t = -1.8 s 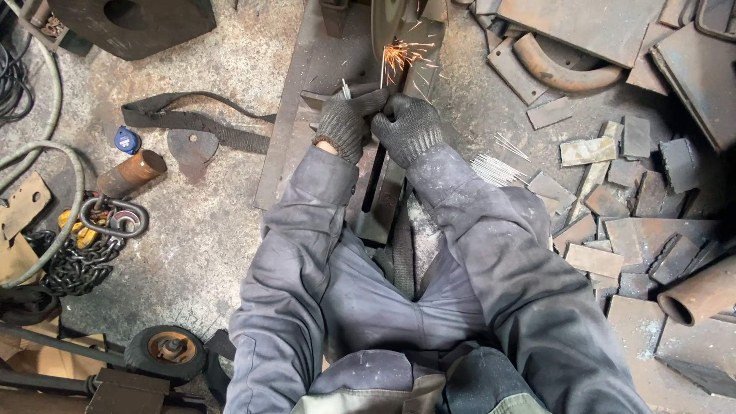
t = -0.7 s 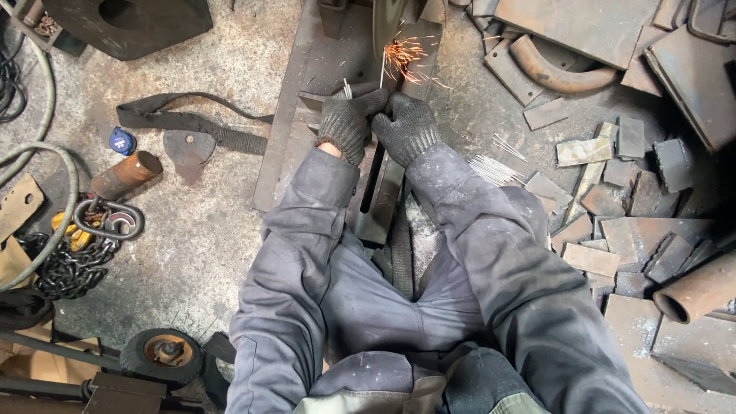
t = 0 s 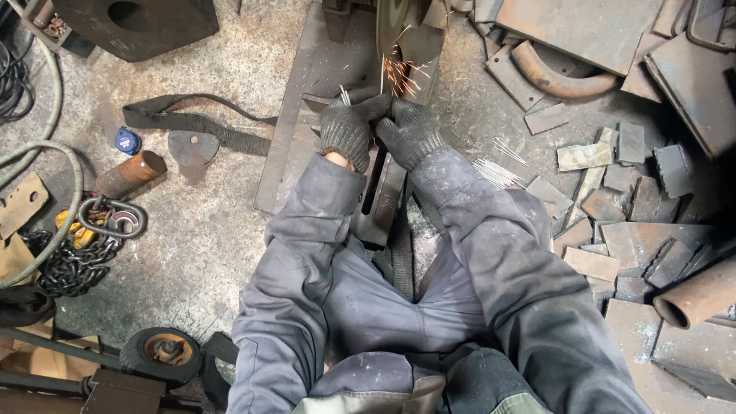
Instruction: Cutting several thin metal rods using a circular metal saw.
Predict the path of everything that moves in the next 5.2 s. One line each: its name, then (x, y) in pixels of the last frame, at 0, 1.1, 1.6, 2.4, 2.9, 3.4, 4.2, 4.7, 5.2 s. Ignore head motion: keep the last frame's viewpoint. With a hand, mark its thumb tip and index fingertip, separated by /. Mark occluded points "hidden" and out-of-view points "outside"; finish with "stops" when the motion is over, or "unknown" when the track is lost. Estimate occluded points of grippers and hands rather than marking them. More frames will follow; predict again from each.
thin metal rod: (382, 77) (378, 97) (379, 117) (386, 73) (393, 72) (387, 72) stops
small bunch of thin metal rods: (345, 98) (335, 114) (321, 107) (361, 89) (359, 84) (357, 89) (349, 86) (362, 85) (352, 82)
left hand: (385, 101)/(373, 90) (372, 117)/(371, 106) (340, 87)/(361, 99) (389, 91)/(391, 93) (387, 91)/(390, 96) (381, 90)/(390, 90) (385, 92)/(390, 84) (389, 89)/(394, 84) (391, 89)/(387, 79)
right hand: (379, 126)/(379, 128) (393, 99)/(392, 89) (397, 132)/(405, 133) (386, 117)/(391, 121) (386, 117)/(392, 117) (383, 116)/(393, 118) (383, 116)/(384, 113) (389, 108)/(397, 116) (384, 112)/(392, 119)

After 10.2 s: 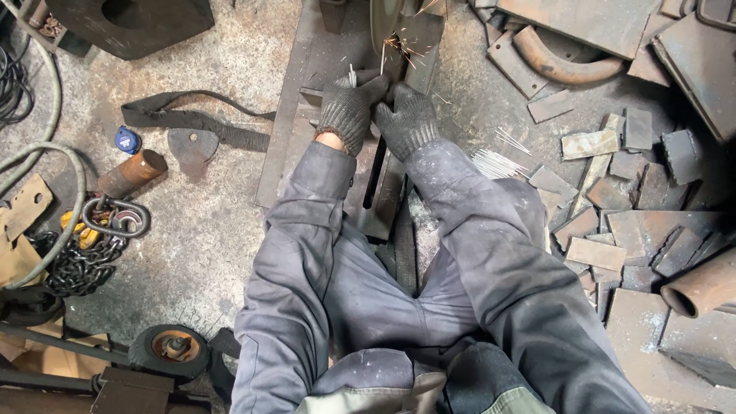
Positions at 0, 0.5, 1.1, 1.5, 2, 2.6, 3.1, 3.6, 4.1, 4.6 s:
thin metal rod: (382, 62) (378, 61) (380, 60) (382, 63) (380, 61) (383, 66) (542, 92) hidden hidden hidden
small bunch of thin metal rods: (352, 77) (343, 80) (346, 79) (351, 78) (340, 82) (344, 96) (355, 135) (376, 145) (362, 112) (348, 117)
left hand: (384, 82)/(387, 76) (381, 84)/(380, 74) (380, 80)/(374, 78) (377, 82)/(382, 81) (375, 83)/(375, 76) (387, 83)/(379, 74) (330, 91)/(364, 89) (374, 100)/(395, 95) (342, 82)/(364, 67) (325, 91)/(347, 62)
right hand: (381, 108)/(390, 109) (378, 108)/(385, 110) (377, 108)/(382, 113) (377, 110)/(384, 114) (376, 110)/(385, 114) (378, 107)/(377, 112) (529, 134)/(532, 128) (522, 224)/(532, 224) (433, 125)/(440, 116) (380, 133)/(382, 137)

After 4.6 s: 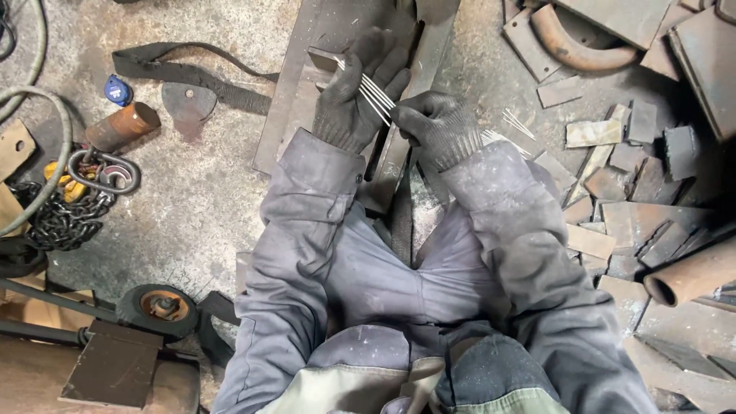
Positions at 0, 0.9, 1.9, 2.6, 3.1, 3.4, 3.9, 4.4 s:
small bunch of thin metal rods: (370, 94) (385, 72) (378, 52) (383, 61) (376, 58) stops
thin metal rod: hidden (409, 64) (409, 38) stops
left hand: (348, 65)/(374, 34) (412, 76)/(414, 74) (409, 58)/(413, 53) (409, 67)/(412, 61) (410, 69)/(409, 60) stops
right hand: (400, 115)/(401, 119) (404, 105)/(410, 122) (399, 92)/(409, 101) stops

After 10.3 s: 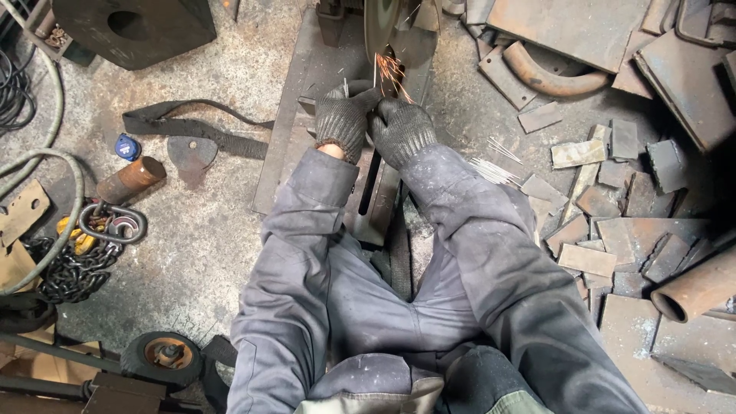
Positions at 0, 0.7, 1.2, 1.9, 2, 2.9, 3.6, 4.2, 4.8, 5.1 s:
small bunch of thin metal rods: (346, 90) (349, 97) (347, 117) (359, 111) (357, 106) (362, 88) (357, 90) (350, 91) (360, 93) (358, 93)
thin metal rod: (375, 72) (380, 78) (381, 112) (386, 88) (387, 86) (387, 74) stops
left hand: (379, 94)/(377, 87) (381, 97)/(377, 93) (376, 121)/(381, 114) (362, 99)/(369, 95) (383, 100)/(385, 105) (380, 90)/(388, 92) (378, 88)/(387, 90) (380, 95)/(386, 88) (383, 91)/(390, 91) (384, 90)/(392, 92)
right hand: (374, 115)/(379, 122) (379, 119)/(380, 122) (400, 109)/(408, 80) (385, 116)/(389, 122) (391, 120)/(390, 122) (384, 112)/(390, 119) (381, 111)/(391, 119) stops

